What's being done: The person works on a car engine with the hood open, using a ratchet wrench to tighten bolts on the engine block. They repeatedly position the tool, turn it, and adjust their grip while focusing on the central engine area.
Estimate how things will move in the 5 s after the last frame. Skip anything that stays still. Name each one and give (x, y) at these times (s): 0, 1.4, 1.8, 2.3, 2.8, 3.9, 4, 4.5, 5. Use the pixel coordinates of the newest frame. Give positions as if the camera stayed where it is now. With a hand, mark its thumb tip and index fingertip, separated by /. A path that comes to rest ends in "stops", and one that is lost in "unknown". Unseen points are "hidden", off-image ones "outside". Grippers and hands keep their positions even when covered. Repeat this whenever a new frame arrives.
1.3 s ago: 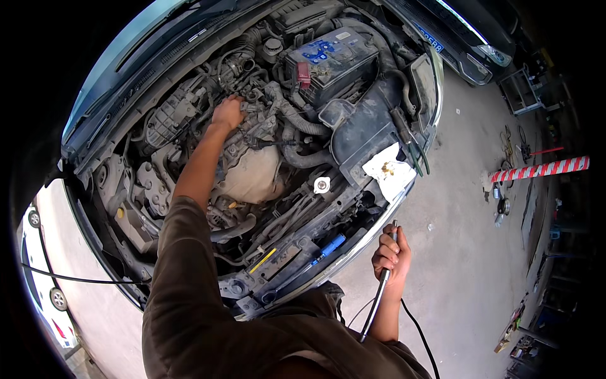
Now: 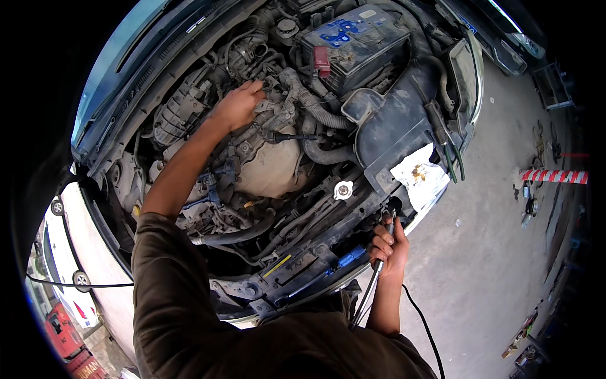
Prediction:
long chrome socket extension: (376, 272) (326, 257) (296, 316) (301, 264) (304, 121) (249, 87) stops
left hand: (252, 114)/(264, 97) (322, 248)/(339, 238) (288, 284)/(310, 310) (259, 225)/(296, 240) (267, 102)/(280, 104) (296, 127)/(296, 117) (296, 129)/(295, 118) (296, 146)/(296, 134) (278, 177)/(278, 164)
right hand: (398, 219)/(391, 221) (341, 218)/(330, 218) (297, 305)/(287, 279) (319, 303)/(318, 283) (324, 142)/(326, 131) (261, 71)/(259, 67) (259, 72)/(258, 68) (257, 77)/(250, 74) (257, 79)/(250, 77)

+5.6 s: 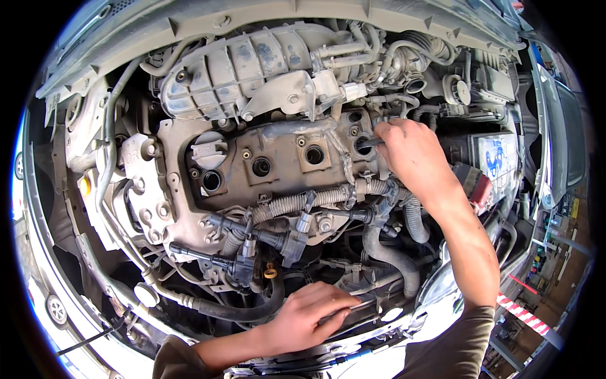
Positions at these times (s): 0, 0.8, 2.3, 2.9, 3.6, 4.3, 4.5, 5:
long chrome socket extension: (373, 142) (386, 137) hidden hidden hidden hidden hidden hidden
left hand: (346, 311)/(356, 301) (385, 144)/(380, 134) (326, 96)/(324, 92) (336, 96)/(335, 90) (340, 101)/(338, 92) (341, 113)/(341, 105) (357, 131)/(358, 125) (368, 138)/(375, 131)
right hand: (389, 144)/(387, 133) (393, 141)/(402, 129) (339, 112)/(338, 101) (360, 135)/(358, 126) (371, 144)/(369, 135) (352, 126)/(349, 122) (367, 131)/(363, 120) (386, 139)/(382, 129)

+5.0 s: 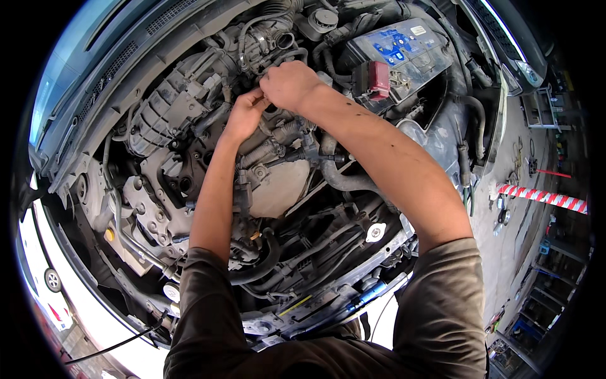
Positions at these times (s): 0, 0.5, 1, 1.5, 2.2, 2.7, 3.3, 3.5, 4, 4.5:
long chrome socket extension: hidden hidden (261, 85) (258, 85) (258, 85) (257, 94) (253, 87) (268, 87) (273, 88) hidden
left hand: (272, 100)/(276, 92) (265, 100)/(268, 96) (270, 91)/(273, 89) (267, 91)/(267, 88) (267, 91)/(269, 87) (274, 95)/(267, 93) (258, 95)/(257, 83) (277, 97)/(277, 82) (272, 97)/(273, 86) (279, 99)/(278, 92)
right hand: (275, 92)/(272, 88) (264, 94)/(265, 91) (286, 263)/(283, 259) (362, 372)/(355, 371) (355, 363)/(348, 361) (356, 360)/(349, 359) (360, 362)/(357, 362) (362, 335)/(363, 332) (288, 98)/(287, 78) (273, 93)/(285, 85)

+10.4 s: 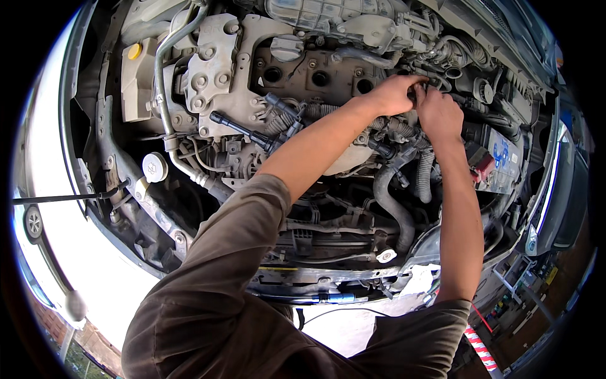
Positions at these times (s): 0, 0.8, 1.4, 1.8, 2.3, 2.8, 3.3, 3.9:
left hand: (414, 101)/(422, 82) (413, 102)/(415, 89) (412, 104)/(416, 94) (416, 107)/(412, 93) (415, 102)/(415, 92) (415, 103)/(420, 96) (407, 97)/(408, 94) (304, 150)/(309, 122)
right hand: (420, 90)/(433, 98) (417, 86)/(435, 93) (420, 99)/(430, 93) (419, 86)/(434, 99) (427, 98)/(427, 88) (427, 98)/(430, 92) (417, 106)/(429, 110) (312, 281)/(318, 273)

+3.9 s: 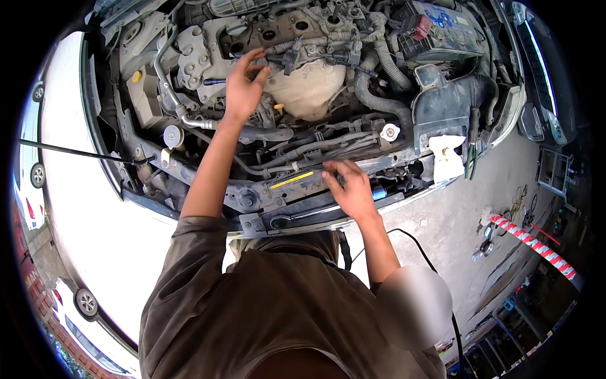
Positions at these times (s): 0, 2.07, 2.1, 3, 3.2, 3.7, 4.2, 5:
ratchet wrench with blue handle: (327, 209) (375, 30) (373, 31) (379, 31) (367, 39) (350, 42) (351, 43) (379, 27)
left hand: (268, 69)/(262, 51) (343, 17)/outside (345, 16)/outside (344, 11)/(354, 0) (342, 13)/(352, 2) (337, 15)/(351, 4) (344, 12)/(348, 8) outside/(341, 7)
right hand: (326, 175)/(329, 166) (398, 62)/(399, 49) (396, 61)/(396, 49) (395, 58)/(397, 40) (374, 74)/(380, 50) (346, 79)/(361, 51) (350, 81)/(363, 50) (410, 52)/(416, 43)

